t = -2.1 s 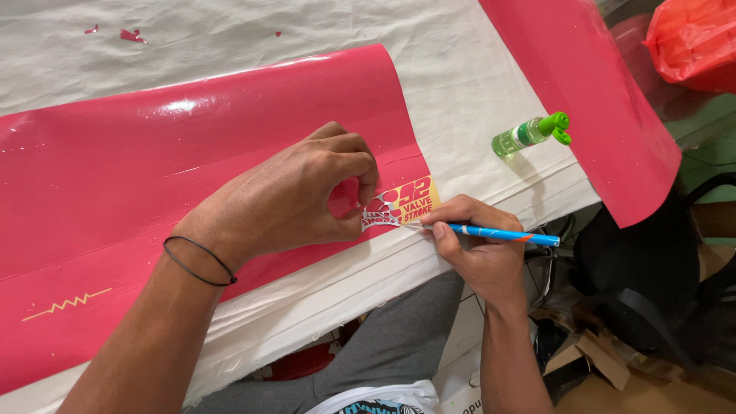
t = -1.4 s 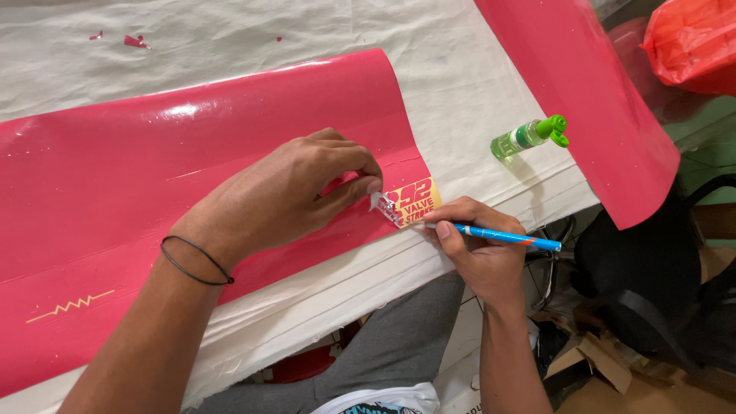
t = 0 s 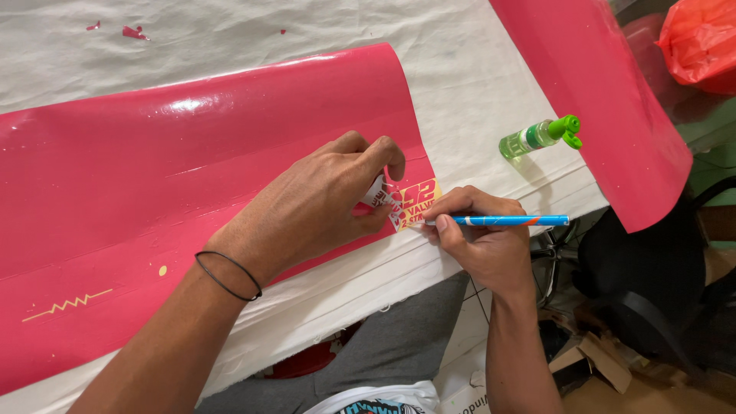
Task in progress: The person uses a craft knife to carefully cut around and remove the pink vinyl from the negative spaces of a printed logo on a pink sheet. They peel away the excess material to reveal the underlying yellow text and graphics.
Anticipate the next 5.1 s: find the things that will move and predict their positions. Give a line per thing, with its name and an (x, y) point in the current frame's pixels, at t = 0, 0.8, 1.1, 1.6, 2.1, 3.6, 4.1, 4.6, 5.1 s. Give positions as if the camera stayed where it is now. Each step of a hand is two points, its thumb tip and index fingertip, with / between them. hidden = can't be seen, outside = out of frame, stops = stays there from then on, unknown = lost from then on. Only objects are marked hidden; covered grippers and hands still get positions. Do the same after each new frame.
blue craft knife: (497, 221) (494, 229) (493, 228) (487, 271) (503, 224) (480, 208) (473, 210) (478, 208) (485, 210)
strip of excess pink vinyl: (383, 197) (377, 203) (377, 207) (372, 209) (369, 210) (357, 208) (348, 208) (352, 219) (351, 226)
left hand: (377, 213)/(389, 178) (376, 219)/(386, 187) (367, 216)/(381, 189) (359, 215)/(376, 193) (355, 214)/(372, 192) (337, 212)/(351, 194) (337, 213)/(340, 201) (341, 230)/(331, 217) (348, 245)/(316, 230)
right hand: (438, 214)/(429, 218) (436, 218)/(426, 221) (437, 220)/(427, 223) (431, 249)/(413, 232) (440, 195)/(428, 196) (412, 198)/(411, 207) (407, 199)/(408, 209) (412, 196)/(409, 203) (419, 195)/(418, 202)

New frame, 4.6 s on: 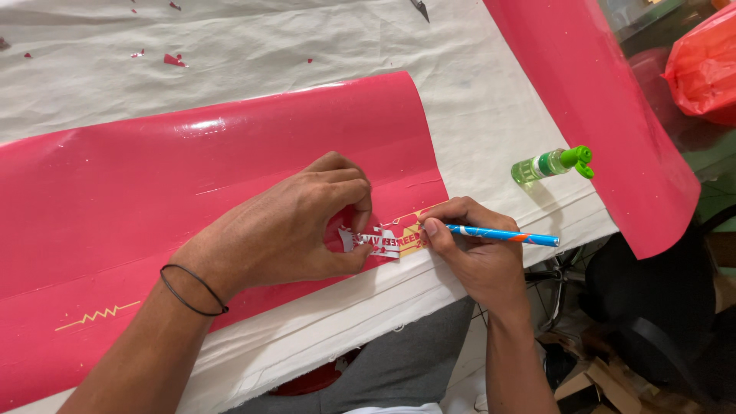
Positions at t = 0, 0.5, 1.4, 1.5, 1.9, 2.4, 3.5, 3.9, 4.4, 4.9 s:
blue craft knife: (492, 233) (499, 235) (485, 245) (485, 246) (486, 246) (483, 248) (481, 247) (480, 243) (479, 248) (472, 257)
strip of excess pink vinyl: (370, 240) (369, 247) (360, 248) (360, 248) (357, 248) (354, 249) stops
left hand: (359, 251)/(351, 239) (365, 266)/(336, 251) (345, 255)/(329, 251) (344, 253)/(325, 252) (335, 258)/(320, 253) (333, 255)/(322, 254) (334, 260)/(314, 255) (334, 254)/(315, 253) (325, 248)/(314, 252) (330, 255)/(315, 253)
right hand: (427, 219)/(424, 226) (434, 218)/(432, 225) (422, 235)/(423, 246) (422, 237)/(421, 248) (421, 238)/(421, 244) (418, 239)/(418, 246) (418, 236)/(418, 240) (417, 231)/(417, 239) (416, 241)/(413, 241) (405, 257)/(409, 260)

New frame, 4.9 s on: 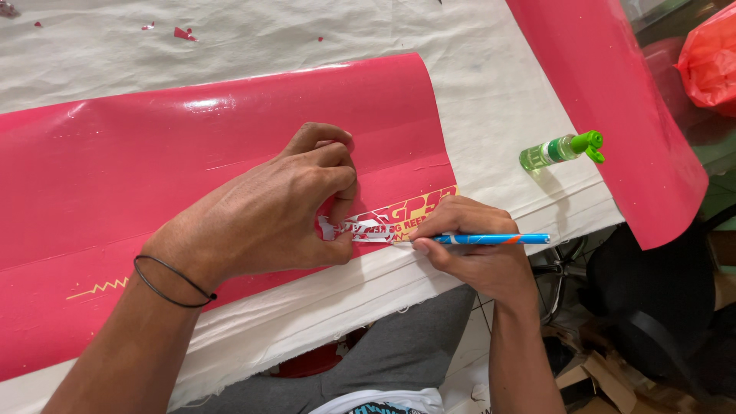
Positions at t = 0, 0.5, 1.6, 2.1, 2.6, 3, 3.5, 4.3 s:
blue craft knife: (481, 239) (484, 232) (482, 232) (482, 233) (477, 239) (474, 239) (473, 241) (462, 250)
strip of excess pink vinyl: (358, 230) (356, 230) (350, 230) (360, 231) (361, 232) (362, 232) (353, 235) (332, 242)
left hand: (339, 235)/(325, 231) (332, 236)/(322, 231) (329, 241)/(305, 233) (341, 230)/(350, 230) (340, 234)/(339, 243) (344, 225)/(326, 237) (375, 232)/(316, 236) (362, 196)/(274, 238)
right hand: (413, 239)/(417, 242) (419, 228)/(422, 231) (418, 226)/(420, 225) (420, 228)/(422, 229) (413, 235)/(410, 229) (409, 237)/(409, 230) (409, 240)/(409, 229) (404, 248)/(400, 237)

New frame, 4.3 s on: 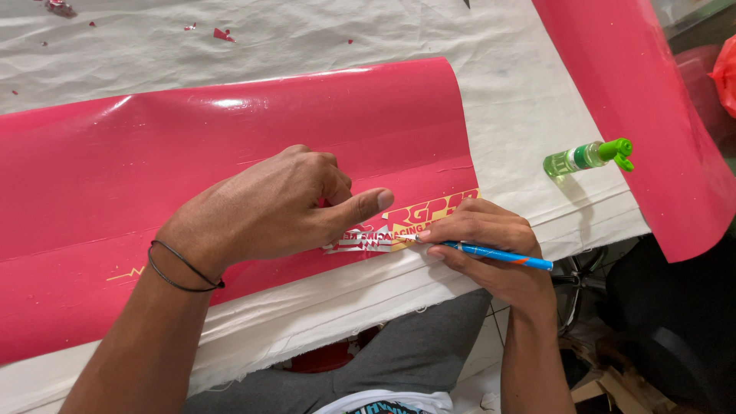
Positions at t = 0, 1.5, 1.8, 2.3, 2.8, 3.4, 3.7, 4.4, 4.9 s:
blue craft knife: (485, 253) (483, 250) (481, 251) (507, 295) (490, 263) (469, 244) (465, 237) (466, 238) (471, 243)
strip of excess pink vinyl: (359, 239) (323, 141) (321, 96) (327, 71) outside outside outside outside outside
left hand: (390, 196)/(303, 233) (345, 94)/(362, 90) (334, 100)/(340, 64) (314, 59)/(339, 59) outside outside outside outside outside
right hand: (428, 249)/(423, 238) (428, 251)/(422, 236) (429, 249)/(422, 236) (469, 290)/(465, 273) (461, 264)/(456, 246) (432, 245)/(424, 228) (427, 241)/(419, 220) stops

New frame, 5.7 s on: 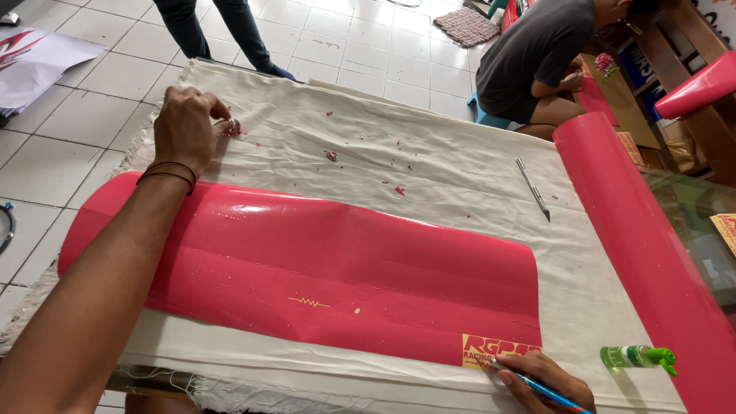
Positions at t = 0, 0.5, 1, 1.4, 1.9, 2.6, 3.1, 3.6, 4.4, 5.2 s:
blue craft knife: (543, 389) (543, 389) (634, 367) (682, 407) outside outside outside (615, 409) (663, 410) (702, 400)
strip of excess pink vinyl: (231, 128) (239, 130) (226, 107) hidden hidden hidden hidden hidden hidden hidden
right hand: (501, 374)/(500, 356) (502, 375)/(500, 356) (601, 338)/(594, 326) (676, 355)/(668, 346) (653, 375)/(648, 368) outside/(623, 386) outside/(630, 395) (583, 355)/(574, 355) (652, 368)/(683, 354) (648, 347)/(692, 349)

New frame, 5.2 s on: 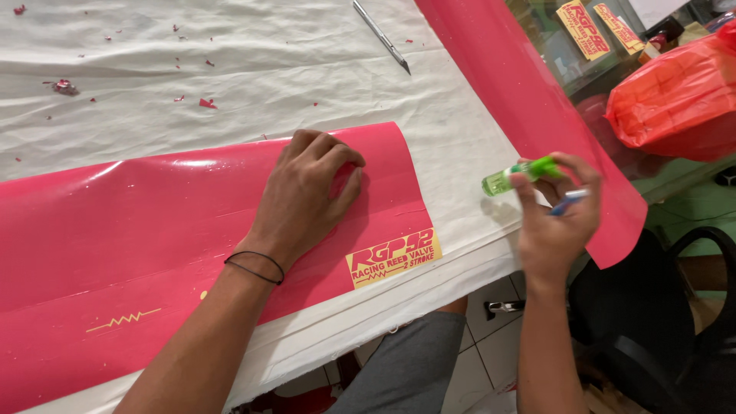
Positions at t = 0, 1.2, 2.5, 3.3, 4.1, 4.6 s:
blue craft knife: (566, 204) (394, 291) (442, 247) (441, 259) (443, 268) (436, 256)
small green flip-cap bottle: (517, 176) (496, 184) stops
right hand: (517, 173)/(553, 158) (401, 267)/(371, 225) (436, 239)/(411, 203) (442, 246)/(414, 210) (439, 254)/(406, 220) (436, 244)/(405, 212)

